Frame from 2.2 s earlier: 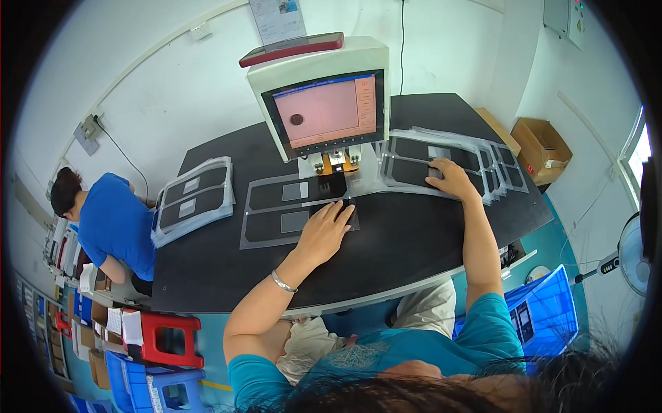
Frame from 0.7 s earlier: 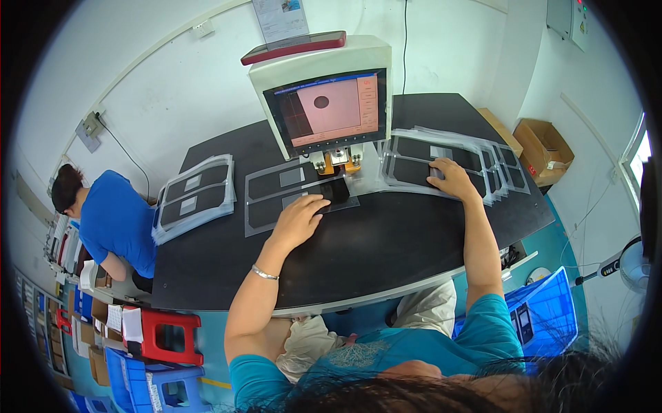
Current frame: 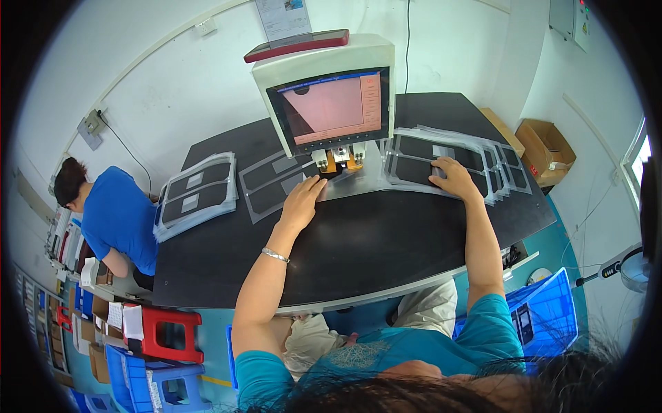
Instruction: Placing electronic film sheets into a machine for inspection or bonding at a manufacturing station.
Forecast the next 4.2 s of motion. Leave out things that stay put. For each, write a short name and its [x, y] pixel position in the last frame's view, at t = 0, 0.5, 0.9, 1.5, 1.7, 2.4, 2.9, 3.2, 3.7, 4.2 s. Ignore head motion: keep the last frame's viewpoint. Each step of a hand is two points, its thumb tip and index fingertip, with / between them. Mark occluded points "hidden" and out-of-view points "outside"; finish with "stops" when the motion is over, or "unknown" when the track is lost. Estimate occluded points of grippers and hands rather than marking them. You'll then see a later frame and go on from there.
black-printed clear film sheet: [289, 176] [289, 176] [290, 175] [385, 193] [392, 189] [395, 189] [393, 179] [392, 175] [391, 175] [398, 161]
black-printed clear film sheet: [193, 191] [193, 191] [193, 191] [193, 191] [193, 191] [195, 191] [196, 192] [196, 191] [246, 190] [264, 196]
left hand: [309, 197]/[323, 180] [307, 200]/[323, 181] [306, 198]/[320, 180] [340, 214]/[343, 196] [252, 183]/[239, 170] [232, 191]/[219, 188] [232, 193]/[221, 191] [224, 187]/[218, 189] [283, 190]/[286, 184] [307, 204]/[314, 193]
right hand: [432, 178]/[434, 164] [430, 175]/[431, 161] [405, 180]/[401, 169] [428, 177]/[425, 162] [434, 175]/[432, 159] [438, 174]/[434, 160] [438, 166]/[436, 150] [435, 166]/[436, 150] [436, 166]/[436, 150] [438, 159]/[442, 141]

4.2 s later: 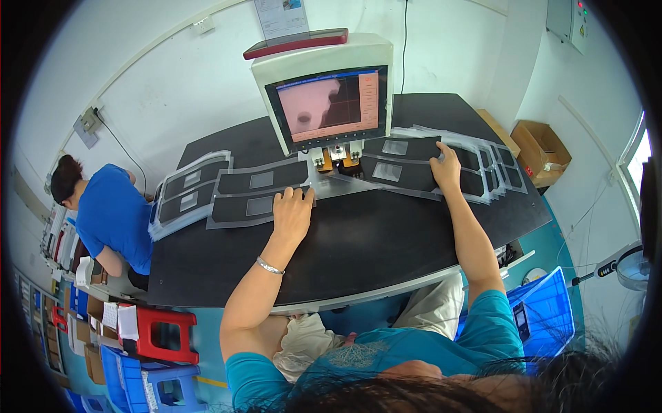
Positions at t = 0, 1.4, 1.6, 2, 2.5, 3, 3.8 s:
black-printed clear film sheet: [394, 160] [417, 154] stops
black-printed clear film sheet: [261, 193] [295, 199] [295, 199] [291, 188] [291, 184] [293, 184] [287, 170]
left hand: [303, 203]/[310, 192] [348, 219]/[354, 201] [339, 226]/[347, 203] [332, 215]/[339, 200] [331, 209]/[338, 194] [314, 214]/[322, 200] [303, 193]/[318, 175]
right hand: [434, 158]/[438, 141] [418, 174]/[420, 159] stops

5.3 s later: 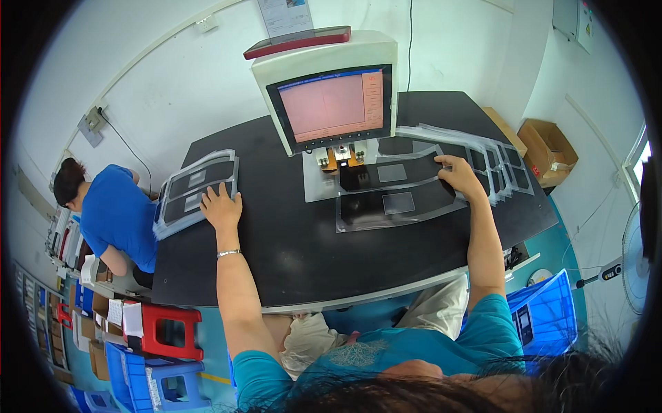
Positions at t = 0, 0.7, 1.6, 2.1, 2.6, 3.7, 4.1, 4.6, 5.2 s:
black-printed clear film sheet: [395, 188] [395, 188] [394, 175] [400, 161] [401, 160] [429, 159] stops
black-printed clear film sheet: [197, 189] [233, 188] [256, 191] [264, 193] [264, 194] [301, 202] [301, 203] [295, 189] [296, 189]
left hand: [235, 194]/[219, 183] [271, 187]/[276, 178] [300, 200]/[309, 188] [305, 203]/[314, 189] [306, 202]/[315, 191] [353, 219]/[359, 204] [341, 231]/[352, 211] [343, 208]/[347, 191] [328, 211]/[334, 200]
right hand: [441, 172]/[438, 158] [437, 173]/[434, 156] [437, 166]/[439, 149] [441, 157]/[446, 140] [439, 155]/[448, 141] [415, 173]/[417, 158] [417, 176]/[419, 162] [412, 186]/[417, 164] [413, 186]/[416, 164]

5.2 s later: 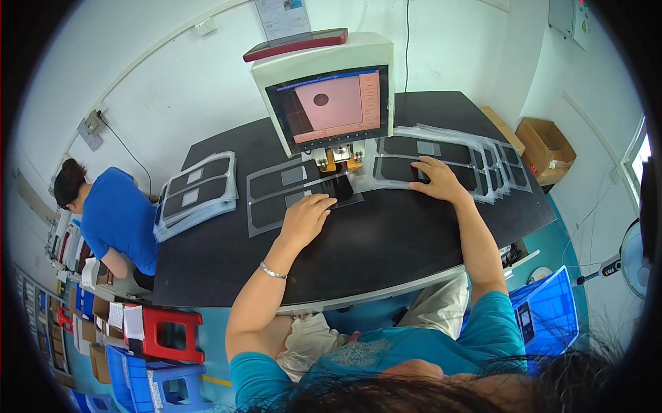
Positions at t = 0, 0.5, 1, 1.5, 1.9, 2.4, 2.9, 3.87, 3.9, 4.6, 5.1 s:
black-printed clear film sheet: [296, 189] [290, 176] [290, 176] [347, 199] [389, 195] [391, 189] [391, 189] [392, 175] [392, 175] [398, 160] [397, 159]
black-printed clear film sheet: [193, 186] [193, 186] [193, 186] [193, 186] [193, 186] [198, 186] [241, 184] [259, 187] [259, 188] [265, 188] [267, 189]
left hand: [327, 211]/[333, 200] [312, 194]/[326, 177] [311, 192]/[321, 177] [360, 228]/[375, 217] [264, 177]/[255, 165] [230, 189]/[220, 184] [279, 185]/[280, 178] [302, 200]/[307, 188] [302, 200]/[307, 189] [308, 202]/[318, 190] [308, 203]/[317, 188]
right hand: [411, 185]/[414, 164] [412, 185]/[414, 163] [412, 175]/[413, 160] [395, 180]/[393, 172] [433, 173]/[428, 160] [437, 170]/[433, 157] [434, 172]/[432, 157] [435, 165]/[436, 149] [435, 165]/[436, 149] [438, 157]/[442, 141] [435, 155]/[443, 141]

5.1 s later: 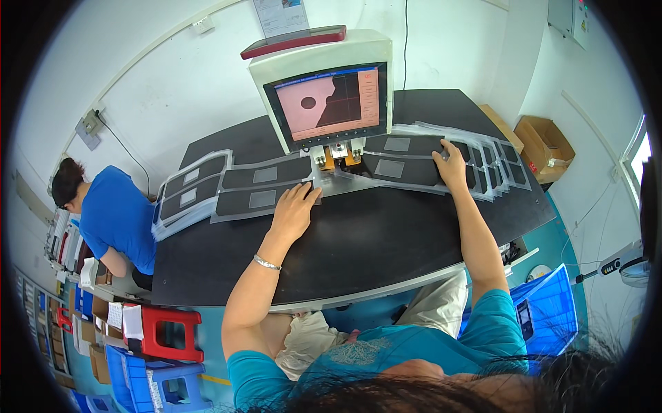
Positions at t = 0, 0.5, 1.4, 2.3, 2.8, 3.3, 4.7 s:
black-printed clear film sheet: [395, 157] [424, 153] [433, 155] stops
black-printed clear film sheet: [265, 187] [287, 198] [298, 199] [293, 186] [294, 186] [290, 170] [394, 184]
left hand: [306, 200]/[316, 186] [332, 216]/[345, 201] [350, 220]/[357, 202] [334, 208]/[340, 192] [323, 210]/[329, 199] [309, 190]/[323, 175] [254, 184]/[242, 165]
right hand: [434, 153]/[442, 139] [461, 158]/[467, 138] unknown

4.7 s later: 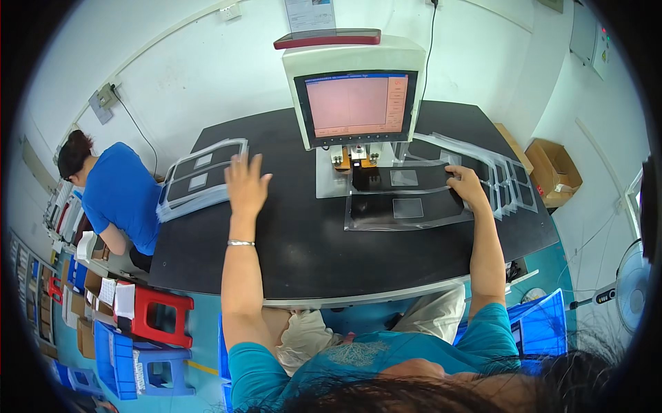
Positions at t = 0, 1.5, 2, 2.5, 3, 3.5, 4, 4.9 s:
black-printed clear film sheet: [407, 192] [407, 180] [412, 170] [411, 165] [417, 166] [447, 170] stops
black-printed clear film sheet: [201, 170] [267, 184] [273, 186] [275, 187] [286, 193] [313, 196] [312, 196] [308, 182]
left hand: [267, 176]/[257, 155] [312, 194]/[314, 190] [316, 197]/[323, 186] [320, 198]/[327, 185] [336, 208]/[342, 193] [360, 223]/[369, 207] [347, 224]/[356, 208] [334, 209]/[339, 198]
right hand: [450, 182]/[447, 168] [448, 177]/[450, 162] [452, 169]/[455, 153] [450, 165]/[456, 152] [455, 173]/[460, 152] [430, 175]/[435, 159] [436, 188]/[438, 172] [436, 187]/[438, 172]

